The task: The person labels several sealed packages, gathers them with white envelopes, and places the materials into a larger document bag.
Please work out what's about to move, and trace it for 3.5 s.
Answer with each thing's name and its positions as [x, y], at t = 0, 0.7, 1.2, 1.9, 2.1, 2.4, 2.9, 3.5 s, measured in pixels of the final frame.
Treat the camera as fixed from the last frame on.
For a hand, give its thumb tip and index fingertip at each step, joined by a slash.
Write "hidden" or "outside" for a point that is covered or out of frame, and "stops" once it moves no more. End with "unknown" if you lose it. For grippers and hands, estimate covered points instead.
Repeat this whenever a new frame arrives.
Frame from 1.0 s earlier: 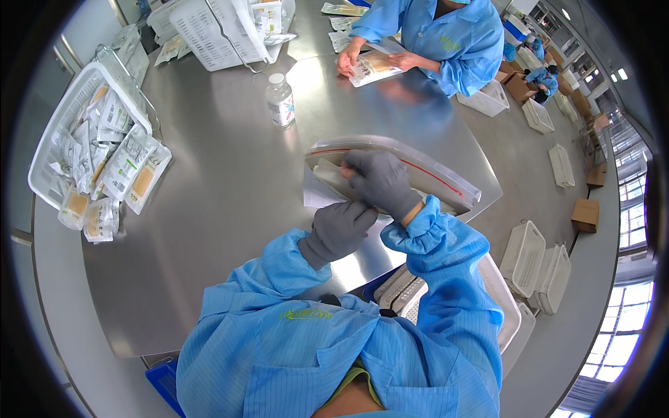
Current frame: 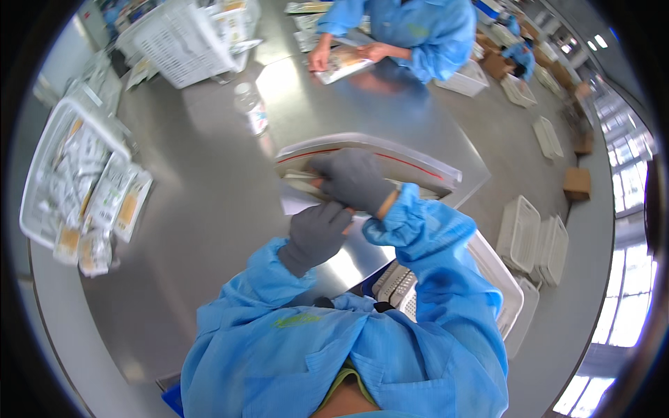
large document bag with red strip: [366, 183] [367, 184] [364, 183] [363, 183] [362, 181] [363, 184] [305, 173] [239, 240]
bundle of white envelopes and packages: [316, 187] [345, 181] [340, 182] [352, 187] [356, 192] [355, 201] hidden hidden
white envelope: hidden hidden [384, 38] [384, 38] [384, 38] [384, 38] [384, 38] [385, 110]
left hand: [345, 226]/[347, 212] [338, 210]/[343, 198] [336, 215]/[342, 204] [324, 212]/[325, 193] [327, 216]/[328, 196] [329, 217]/[329, 191] [288, 189]/[267, 178] [256, 232]/[253, 223]
right hand: [320, 183]/[317, 173] [386, 192]/[381, 185] [385, 191]/[385, 191] [377, 210]/[380, 171] [390, 218]/[387, 185] [394, 213]/[393, 204] [464, 124]/[451, 128] [412, 124]/[404, 128]

